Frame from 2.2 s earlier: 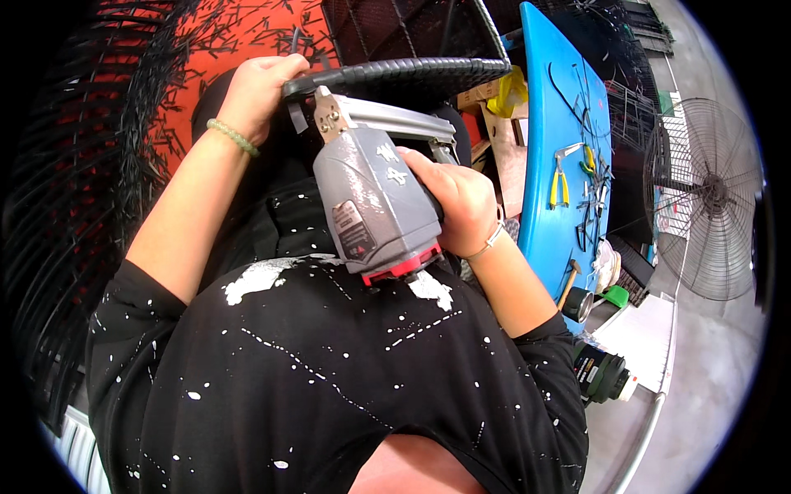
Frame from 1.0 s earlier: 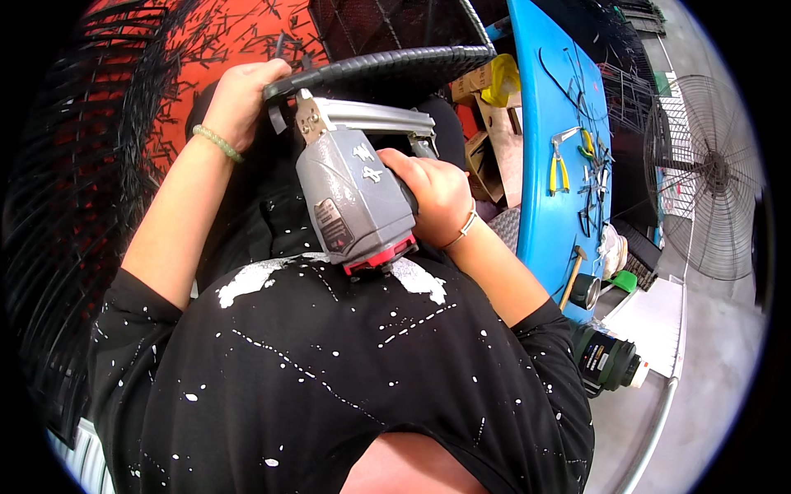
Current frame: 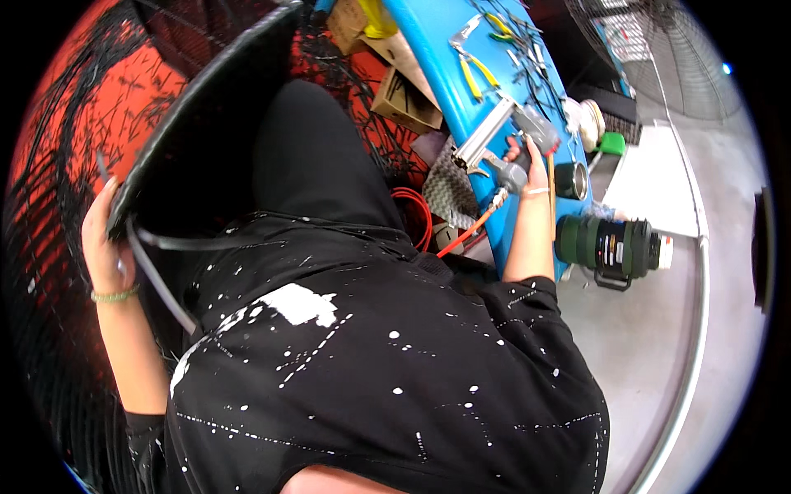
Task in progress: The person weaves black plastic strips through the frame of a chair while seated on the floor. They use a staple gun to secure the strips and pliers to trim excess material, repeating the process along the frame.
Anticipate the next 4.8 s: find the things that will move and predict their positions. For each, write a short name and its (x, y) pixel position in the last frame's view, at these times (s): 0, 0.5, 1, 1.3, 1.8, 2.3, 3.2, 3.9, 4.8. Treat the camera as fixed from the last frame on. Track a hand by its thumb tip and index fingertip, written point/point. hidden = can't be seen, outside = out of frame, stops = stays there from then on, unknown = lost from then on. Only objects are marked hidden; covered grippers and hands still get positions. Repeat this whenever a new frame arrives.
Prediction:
gray pneumatic staple gun: (519, 138) (501, 137) stops
yellow-handled cutting pliers: (472, 68) (472, 68) (502, 64) (431, 4) (135, 155) (126, 168) (479, 75) (462, 79) (462, 79)
black woven chair: (204, 93) (197, 112) (190, 104) (185, 104) (167, 110) (168, 118) (176, 118) (215, 74) (213, 80)
black plastic strip: (101, 164) (75, 177) (80, 169) (83, 168) (94, 163) (106, 166) hidden hidden hidden
black plastic strip: (158, 282) (158, 282) (158, 282) (158, 282) (158, 282) (158, 282) (173, 268) hidden hidden
left hand: (104, 194)/(113, 177) (146, 214)/(134, 185) (160, 210)/(145, 191) (162, 214)/(145, 185) (163, 211)/(149, 186) (165, 212)/(151, 193) (138, 233)/(140, 202) (76, 126)/(67, 205) (94, 159)/(104, 164)
right hand: (529, 137)/(509, 138) (479, 83)/(510, 77) (491, 64)/(506, 72) (418, 24)/outside (215, 116)/(173, 69) (213, 105)/(162, 83) (471, 91)/(508, 78) (122, 150)/(144, 135) (134, 217)/(117, 208)

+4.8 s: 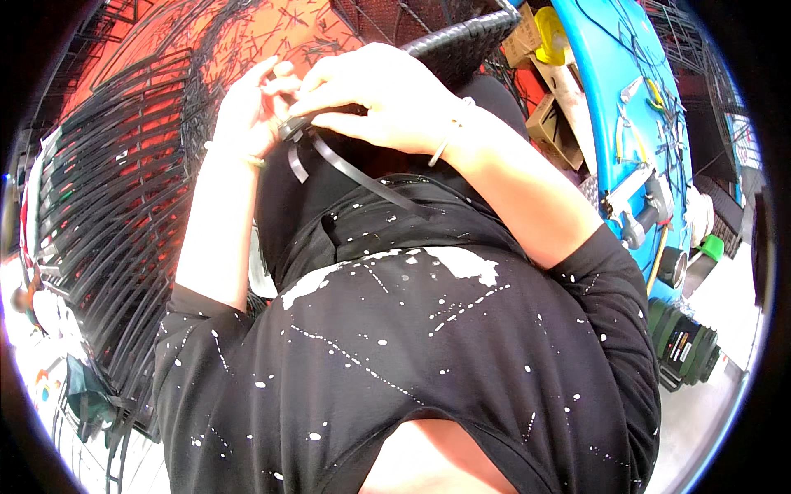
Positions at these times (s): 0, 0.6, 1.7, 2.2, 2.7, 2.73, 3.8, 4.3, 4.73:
black woven chair: (433, 43) (414, 41) (394, 59) (396, 57) (392, 58) (392, 59) (391, 30) (437, 14) (442, 43)
black plastic strip: hidden hidden (325, 93) (321, 98) (325, 92) (325, 90) hidden (314, 125) (309, 125)
left hand: (271, 59)/(284, 68) (299, 114)/(306, 86) (308, 95)/(317, 98) (308, 99)/(322, 105) (310, 103)/(328, 105) (311, 102)/(328, 104) (333, 127)/(326, 106) (323, 139)/(322, 122) (318, 139)/(315, 129)
right hand: (318, 125)/(300, 110) (324, 121)/(304, 112) (336, 158)/(336, 155) (334, 156)/(333, 154) (337, 156)/(333, 154) (336, 157)/(333, 154) (309, 128)/(306, 117) (337, 79)/(324, 67) (324, 120)/(312, 107)

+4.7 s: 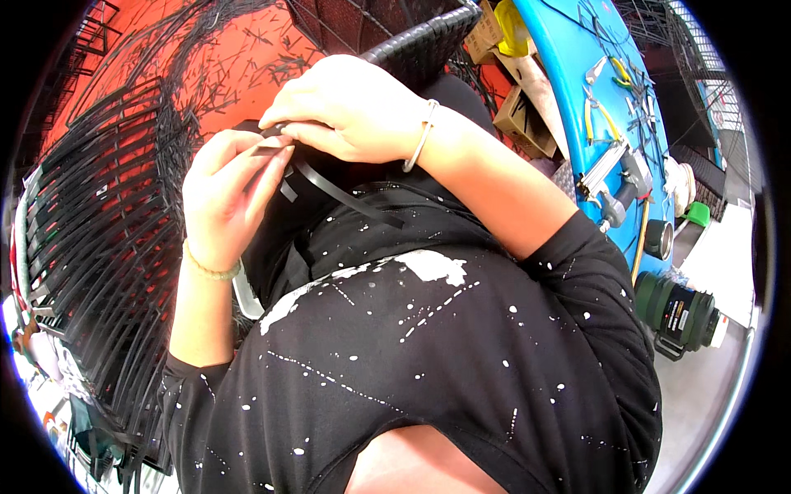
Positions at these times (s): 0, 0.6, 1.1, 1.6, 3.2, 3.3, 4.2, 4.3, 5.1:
black woven chair: (393, 47) (398, 53) (385, 62) (396, 54) (394, 51) (394, 51) (353, 75) (350, 77) (359, 67)
black plastic strip: (272, 143) (239, 96) (221, 106) (227, 98) (224, 93) (224, 93) (225, 109) (226, 108) (236, 104)
left hand: (282, 156)/(277, 147) (266, 123)/(262, 127) (229, 114)/(237, 115) (238, 115)/(247, 106) (246, 112)/(250, 103) (247, 111)/(250, 102) (237, 115)/(250, 114) (239, 114)/(250, 113) (252, 109)/(266, 111)
right hand: (286, 137)/(274, 126) (284, 136)/(280, 108) (274, 143)/(268, 107) (279, 140)/(270, 110) (275, 142)/(281, 109) (275, 141)/(281, 109) (584, 133)/(596, 118) (625, 177)/(631, 174) (639, 185)/(631, 179)

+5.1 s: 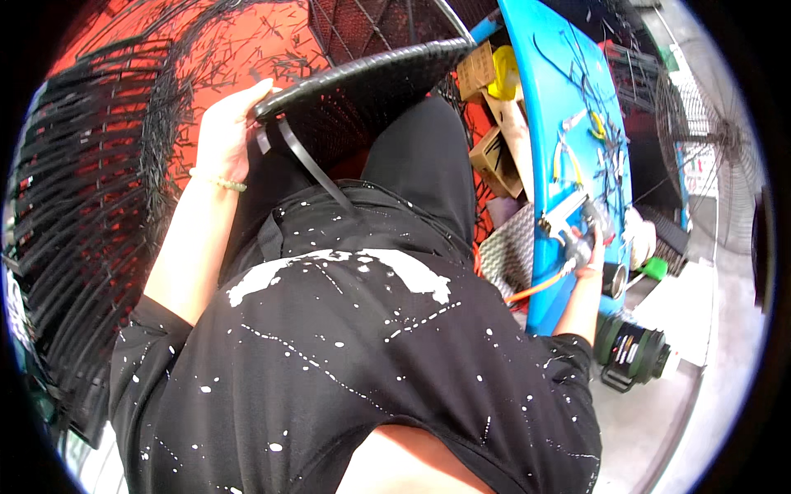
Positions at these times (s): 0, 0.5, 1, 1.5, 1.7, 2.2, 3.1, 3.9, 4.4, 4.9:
gray pneumatic staple gun: (578, 222) (599, 212) (310, 207) (312, 199) (318, 199) (319, 198) (321, 194) stops
right hand: (597, 225)/(589, 220) (595, 213)/(593, 207) (395, 209)/(365, 146) (385, 212)/(354, 151) (388, 214)/(355, 156) (382, 214)/(353, 156) (374, 213)/(348, 160) stops

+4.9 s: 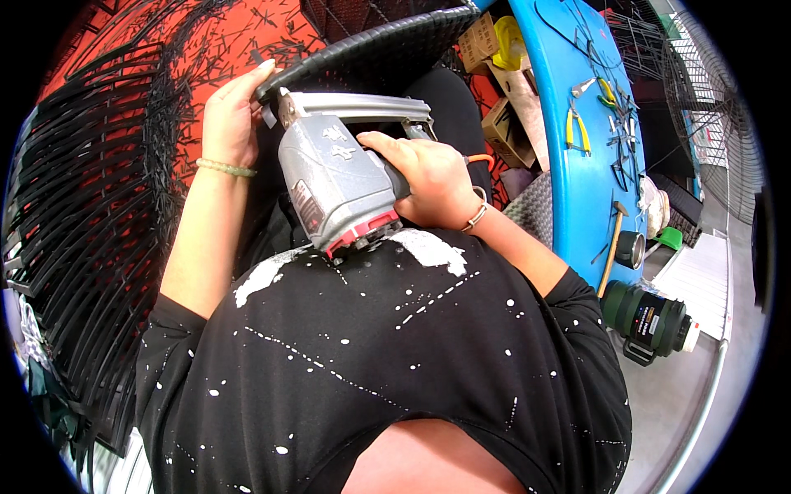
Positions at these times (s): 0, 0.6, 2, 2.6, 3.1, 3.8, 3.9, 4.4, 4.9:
gray pneumatic staple gun: (339, 173) (454, 136) (537, 165) stops
yellow-handled cutting pliers: (576, 126) (576, 126) (576, 126) (593, 117) (358, 61) (335, 52) (336, 51) (374, 66) (333, 122)
black woven chair: (366, 43) (353, 48) (373, 44) (359, 46) (354, 31) (339, 26) (340, 26) (347, 46) (353, 42)
black plastic strip: hidden hidden (255, 63) (281, 56) (284, 53) (294, 59) (292, 58) hidden hidden
left hand: (263, 67)/(274, 72) (264, 65)/(277, 71) (294, 106)/(288, 85) (305, 105)/(301, 88) (303, 104)/(302, 85) (302, 104)/(301, 85) (305, 104)/(302, 86) (297, 114)/(286, 80) (299, 119)/(290, 84)
right hand: (390, 193)/(365, 138) (451, 177)/(461, 127) (557, 137)/(588, 139) (590, 121)/(592, 111) (395, 92)/(388, 29) (389, 59)/(353, 16) (389, 58)/(355, 17) (419, 44)/(379, 118) (372, 85)/(329, 186)

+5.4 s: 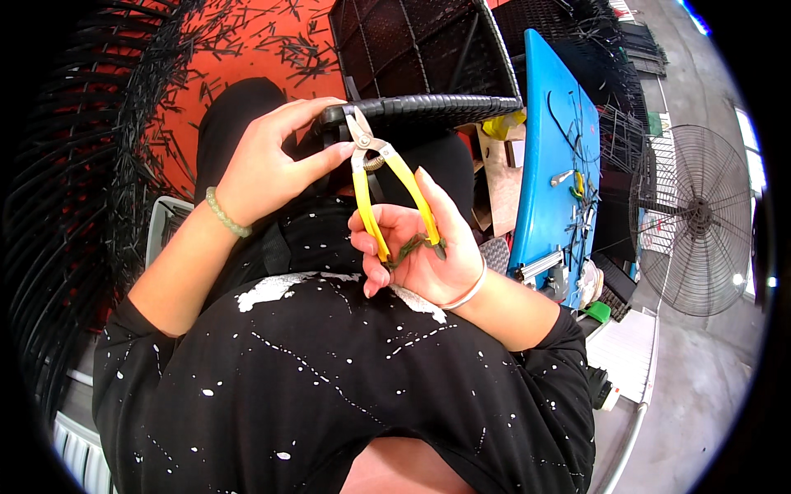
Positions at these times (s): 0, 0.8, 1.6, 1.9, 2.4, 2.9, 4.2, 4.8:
yellow-handled cutting pliers: (384, 180) (383, 174) (586, 196) (557, 230) stops
black woven chair: (420, 101) (428, 102) (437, 108) (454, 120) (463, 109) (452, 114) (434, 85) (423, 95)
black plastic strip: (368, 185) (368, 185) (368, 185) (399, 170) (472, 37) (474, 67) (313, 65) (321, 83)
left hand: (342, 153)/(340, 109) (344, 152)/(342, 109) (331, 161)/(364, 131) (365, 119)/(372, 113) (406, 34)/(399, 84) (418, 29)/(372, 54) (296, 103)/(313, 66) (287, 64)/(300, 49)
right hand: (428, 168)/(347, 222) (427, 167)/(344, 208) (601, 198)/(577, 183) (551, 225)/(571, 233) (355, 77)/(363, 89) (346, 80)/(358, 104) (339, 132)/(328, 114) (356, 161)/(345, 140)

